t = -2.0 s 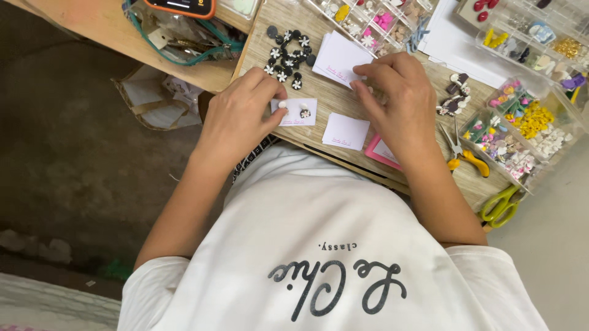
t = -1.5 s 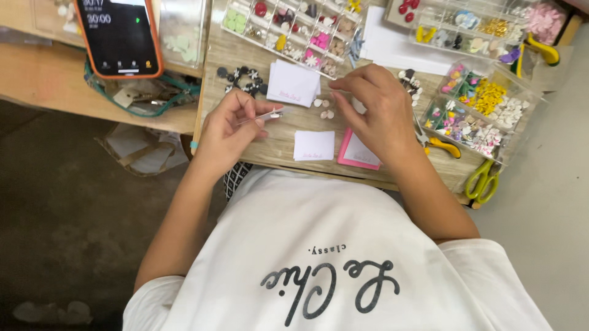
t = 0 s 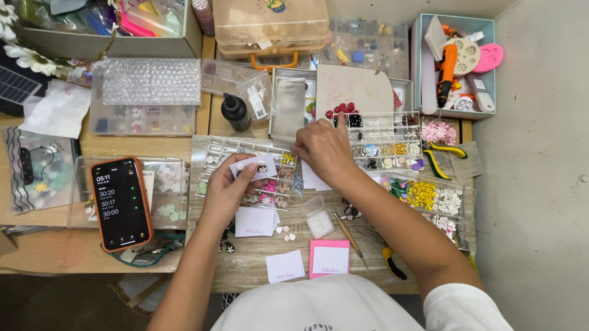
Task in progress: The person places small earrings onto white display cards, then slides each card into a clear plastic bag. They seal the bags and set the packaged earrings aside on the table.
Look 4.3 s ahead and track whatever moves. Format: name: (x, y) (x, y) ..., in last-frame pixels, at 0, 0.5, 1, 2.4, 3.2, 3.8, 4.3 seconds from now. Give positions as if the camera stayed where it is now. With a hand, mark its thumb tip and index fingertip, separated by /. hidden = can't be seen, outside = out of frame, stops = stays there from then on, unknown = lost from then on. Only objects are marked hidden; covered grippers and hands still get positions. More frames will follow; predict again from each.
white display card with black flower earrings: (255, 168) (254, 169) (253, 169) (272, 211) (239, 251) (258, 243) (263, 240)
small clear plastic bag: hidden (290, 108) (287, 109) (299, 195) (247, 266) (192, 231) (186, 236)
left hand: (254, 166)/(257, 159) (254, 167)/(257, 161) (253, 167)/(256, 160) (270, 203)/(281, 195) (239, 253)/(242, 243) (206, 241)/(157, 213) (199, 226)/(161, 208)
right hand: (298, 152)/(302, 148) (295, 146)/(290, 138) (298, 138)/(295, 135) (295, 200)/(297, 202) (258, 246)/(260, 246) (275, 247)/(279, 237) (280, 247)/(289, 238)

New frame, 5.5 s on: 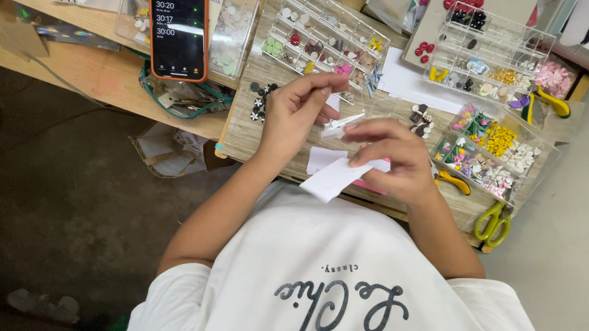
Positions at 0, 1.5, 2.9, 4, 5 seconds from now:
white display card with black flower earrings: (339, 177) (409, 97) (412, 104) (400, 110) (399, 112)
small clear plastic bag: (341, 124) (342, 124) (359, 69) (355, 94) (359, 84)
left hand: (329, 88)/(343, 78) (360, 141)/(356, 100) (379, 70)/(367, 82) (390, 100)/(381, 99) (383, 81)/(376, 87)
right hand: (347, 170)/(352, 162) (399, 120)/(385, 122) (416, 121)/(423, 118) (409, 119)/(409, 117) (414, 118)/(414, 115)

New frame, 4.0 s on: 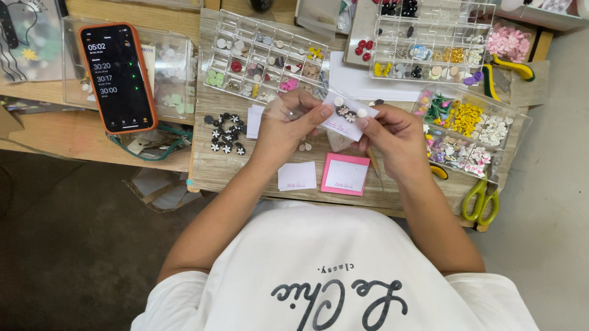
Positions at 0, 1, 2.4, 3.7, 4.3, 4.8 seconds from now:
white display card with black flower earrings: (348, 115) (349, 116) (344, 109) (355, 127) (356, 124) (370, 111)
small clear plastic bag: (296, 110) (295, 102) (291, 101) (310, 112) (304, 120) (304, 102)
left hand: (331, 110)/(325, 110) (316, 95)/(313, 101) (311, 88)/(314, 87) (321, 101)/(323, 100) (325, 102)/(330, 95) (323, 104)/(311, 72)
right hand: (359, 122)/(359, 119) (364, 119)/(364, 115) (357, 116)/(358, 113) (359, 133)/(352, 118) (349, 130)/(352, 130) (366, 118)/(377, 106)

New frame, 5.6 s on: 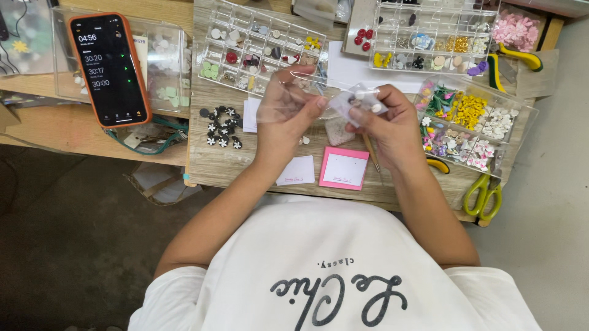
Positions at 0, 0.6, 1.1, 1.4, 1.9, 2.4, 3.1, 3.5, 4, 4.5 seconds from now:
white display card with black flower earrings: (358, 105) (366, 112) (366, 112) (356, 113) (356, 107) (344, 103) (347, 118) (343, 125) (335, 130) (342, 124)
small clear plastic bag: (296, 101) (305, 99) (303, 102) (306, 106) (311, 104) (317, 100) (322, 118) (332, 124) (332, 128) (342, 125)
left hand: (325, 98)/(310, 68) (325, 96)/(312, 75) (323, 106)/(308, 83) (326, 106)/(315, 84) (334, 110)/(322, 85) (326, 102)/(316, 79) (331, 123)/(324, 91) (339, 133)/(324, 95) (346, 138)/(328, 99) (349, 131)/(332, 89)
right hand: (352, 109)/(365, 101) (353, 122)/(363, 115) (361, 114)/(369, 103) (356, 118)/(358, 114) (358, 109)/(363, 110) (371, 113)/(369, 112) (373, 115)/(374, 120) (364, 128)/(366, 129) (356, 128)/(362, 130) (353, 130)/(352, 127)

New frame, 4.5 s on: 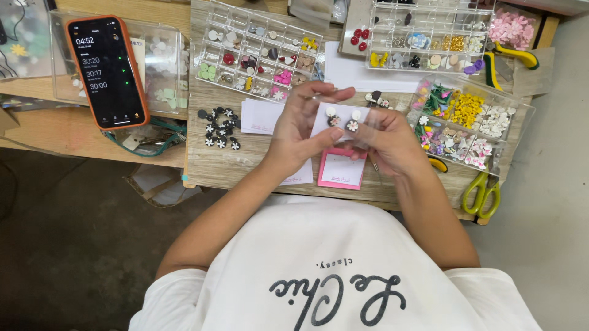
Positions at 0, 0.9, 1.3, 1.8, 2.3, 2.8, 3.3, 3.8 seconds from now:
white display card with black flower earrings: (340, 123) (322, 124) (318, 126) (315, 128) (311, 128) (321, 123) (343, 130) (335, 139)
small clear plastic bag: (340, 124) (339, 129) (337, 132) (337, 135) (334, 138) (340, 143) (363, 119) (339, 129)
left hand: (346, 130)/(328, 88) (331, 127)/(339, 98) (323, 126)/(333, 101) (330, 131)/(334, 106) (332, 129)/(333, 107) (328, 118)/(346, 116) (348, 131)/(345, 82) (337, 109)/(345, 98)
right hand: (351, 129)/(350, 126) (339, 133)/(341, 130) (335, 129)/(341, 125) (343, 138)/(346, 140) (330, 149)/(337, 146) (345, 155)/(343, 126) (373, 118)/(365, 108) (363, 103)/(361, 102)

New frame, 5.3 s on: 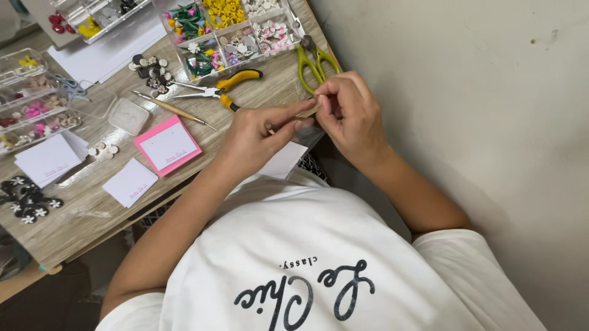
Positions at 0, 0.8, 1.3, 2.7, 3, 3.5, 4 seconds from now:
white display card with black flower earrings: (282, 160) (266, 138) (266, 133) (262, 137) (268, 135) (248, 139) (230, 150)
small clear plastic bag: (290, 143) (269, 126) (269, 121) (264, 126) (270, 122) (248, 126) (229, 136)
left hand: (297, 124)/(309, 102) (267, 99)/(273, 74) (261, 88)/(267, 65) (257, 93)/(261, 71) (266, 92)/(270, 69) (236, 98)/(239, 80) (211, 112)/(215, 100)
right hand: (322, 92)/(320, 92) (356, 76)/(351, 75) (311, 111)/(321, 94) (328, 93)/(359, 127) (318, 100)/(349, 121) (315, 136)/(318, 117) (281, 94)/(270, 76)

